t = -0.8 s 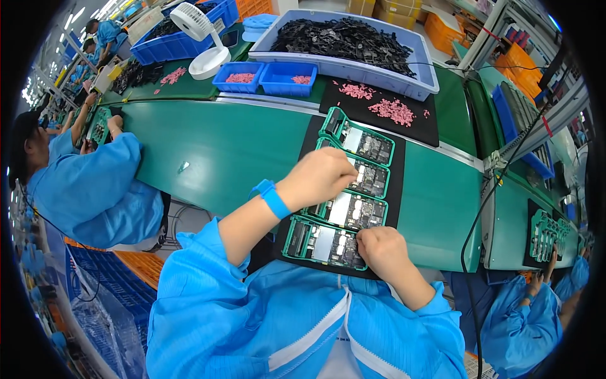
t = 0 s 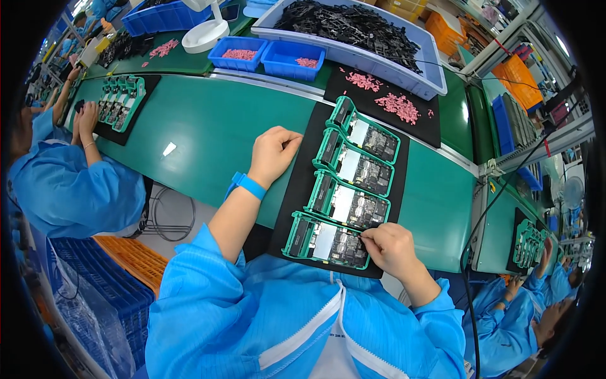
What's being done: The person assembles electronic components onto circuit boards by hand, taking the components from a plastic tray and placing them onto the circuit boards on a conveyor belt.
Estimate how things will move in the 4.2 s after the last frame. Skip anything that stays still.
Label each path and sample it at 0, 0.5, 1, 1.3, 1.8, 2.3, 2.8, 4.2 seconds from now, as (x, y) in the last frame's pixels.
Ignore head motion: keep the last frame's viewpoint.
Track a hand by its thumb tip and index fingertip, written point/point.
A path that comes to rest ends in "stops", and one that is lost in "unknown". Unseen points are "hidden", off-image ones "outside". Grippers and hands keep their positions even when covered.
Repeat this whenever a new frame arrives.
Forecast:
black tray with four green phone fixtures: (347, 188) (347, 188) (347, 188) (347, 188) (347, 188) (349, 186) (347, 185) (481, 220)
left hand: (298, 140)/(298, 138) (300, 143)/(301, 140) (301, 143)/(302, 141) (302, 143)/(303, 141) (301, 145)/(302, 144) (299, 142)/(300, 141) (293, 139)/(293, 137) (374, 110)/(369, 108)
right hand: (366, 240)/(368, 238) (364, 241)/(366, 241) (368, 239)/(369, 239) (368, 240)/(369, 239) (374, 249)/(368, 241) (411, 150)/(411, 156) (418, 159)/(415, 160) (421, 245)/(432, 236)

